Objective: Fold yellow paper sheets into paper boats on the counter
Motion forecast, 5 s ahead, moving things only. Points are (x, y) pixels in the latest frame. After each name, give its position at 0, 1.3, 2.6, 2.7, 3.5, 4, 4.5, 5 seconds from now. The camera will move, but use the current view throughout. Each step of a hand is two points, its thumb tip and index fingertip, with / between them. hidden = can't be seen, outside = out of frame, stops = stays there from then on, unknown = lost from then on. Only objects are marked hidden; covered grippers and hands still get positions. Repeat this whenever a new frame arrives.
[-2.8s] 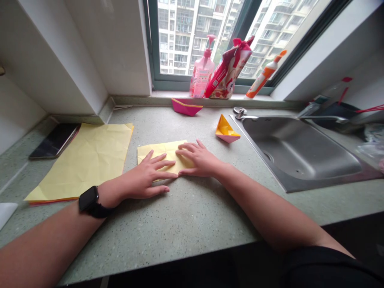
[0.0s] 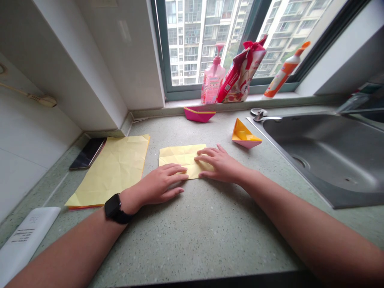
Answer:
folded yellow paper sheet: (186, 162) (186, 161) (190, 166) (190, 166) (197, 175) (196, 178) (198, 178) (199, 171)
left hand: (183, 191)/(191, 181) (184, 194)/(191, 184) (181, 186)/(182, 172) (182, 186)/(182, 172) (184, 190)/(183, 188) (183, 188)/(184, 188) (182, 189)/(186, 186) (174, 170)/(179, 168)
right hand: (198, 176)/(194, 163) (211, 179)/(201, 157) (211, 162)/(203, 155) (211, 162)/(202, 159) (205, 156)/(203, 151) (202, 161)/(200, 154) (206, 169)/(200, 153) (208, 164)/(198, 155)

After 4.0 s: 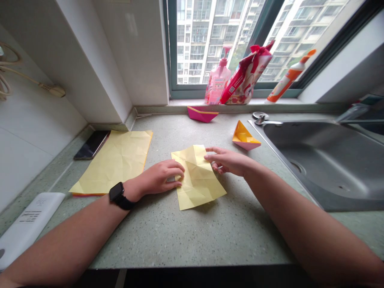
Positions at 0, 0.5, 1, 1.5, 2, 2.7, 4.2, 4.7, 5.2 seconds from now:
folded yellow paper sheet: (196, 175) (197, 175) (198, 169) (189, 154) (188, 155) (188, 158) (190, 158) (188, 155) (188, 158)
left hand: (183, 183)/(183, 183) (182, 184)/(185, 181) (175, 165)/(180, 164) (174, 160)/(174, 161) (177, 166)/(177, 166) (178, 169)/(175, 170) (174, 163)/(173, 166) (173, 163)/(172, 155) (175, 167)/(177, 154)
right hand: (202, 159)/(200, 153) (206, 168)/(200, 151) (208, 162)/(199, 153) (204, 167)/(197, 160) (202, 160)/(209, 165) (201, 165)/(210, 168) (210, 169)/(200, 164) (201, 164)/(206, 169) (202, 162)/(206, 168)

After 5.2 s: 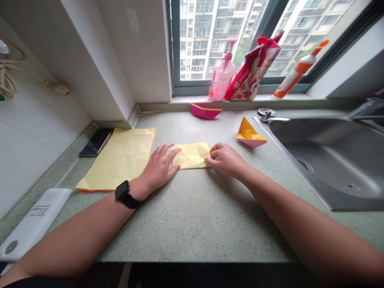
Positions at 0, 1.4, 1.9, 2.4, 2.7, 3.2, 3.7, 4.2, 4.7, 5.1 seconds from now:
folded yellow paper sheet: (191, 155) (185, 156) (186, 156) (186, 156) (187, 157) (187, 155) (187, 155) (183, 159) stops
left hand: (178, 165)/(180, 151) (189, 182)/(191, 172) (190, 187)/(195, 170) (191, 181)/(195, 169) (191, 180)/(195, 169) (190, 173)/(197, 165) (189, 175)/(194, 170) (180, 187)/(181, 184) (179, 197)/(177, 192) (179, 195)/(179, 190)
right hand: (205, 159)/(210, 166) (204, 162)/(199, 163) (205, 159)/(202, 162) (204, 157)/(200, 159) (205, 157)/(202, 160) (198, 160)/(197, 159) (196, 160)/(197, 158) (196, 161)/(198, 160) (195, 162)/(199, 159) (201, 157)/(199, 157)

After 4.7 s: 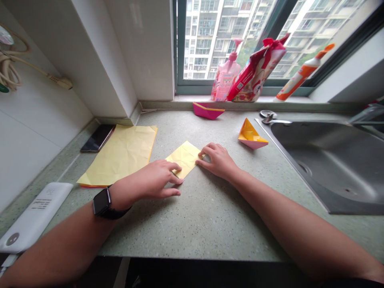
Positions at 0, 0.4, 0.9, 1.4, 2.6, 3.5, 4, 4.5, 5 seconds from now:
left hand: (179, 195)/(178, 190) (180, 193)/(180, 188) (180, 191)/(181, 188) (178, 161)/(173, 158) (189, 184)/(185, 178) (184, 172)/(183, 172) (188, 180)/(192, 178) (187, 176)/(194, 174) (188, 177)/(195, 178)
right hand: (196, 161)/(200, 158) (202, 156)/(200, 156) (209, 149)/(204, 148) (203, 159)/(196, 161) (201, 167)/(189, 160) (205, 171)/(200, 162) (206, 160)/(211, 164) (202, 160)/(204, 162) (200, 160)/(200, 159)

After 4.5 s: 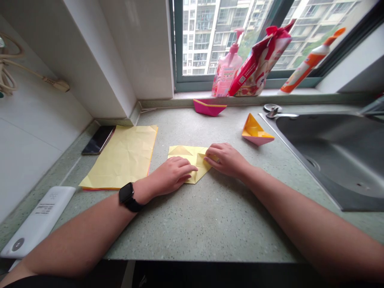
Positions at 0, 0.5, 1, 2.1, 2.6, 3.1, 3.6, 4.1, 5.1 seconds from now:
left hand: (190, 175)/(197, 173) (191, 177)/(198, 178) (191, 175)/(196, 173) (190, 179)/(194, 181) (190, 185)/(197, 181) stops
right hand: (204, 158)/(207, 160) (202, 159)/(202, 158) (202, 156)/(204, 156) (192, 176)/(200, 164) (199, 163)/(202, 161) (211, 151)/(213, 153) (211, 148)/(213, 151) (202, 164)/(204, 166) (214, 148)/(215, 151)

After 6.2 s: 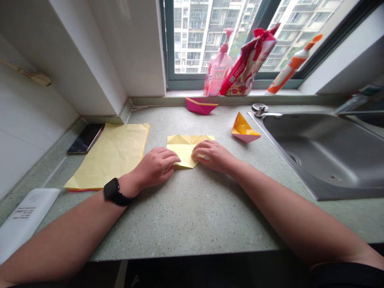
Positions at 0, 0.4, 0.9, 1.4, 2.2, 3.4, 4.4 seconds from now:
folded yellow paper sheet: (188, 150) (186, 152) (184, 156) (185, 157) (184, 152) stops
left hand: (173, 166)/(181, 164) (172, 156)/(175, 149) (173, 158)/(175, 150) (179, 164)/(179, 159) (184, 185)/(190, 177) (176, 165)/(175, 166) (183, 181)/(189, 174)
right hand: (195, 158)/(193, 160) (193, 163)/(189, 165) (191, 170)/(183, 163) (190, 169)/(181, 169) (189, 167)/(185, 166) stops

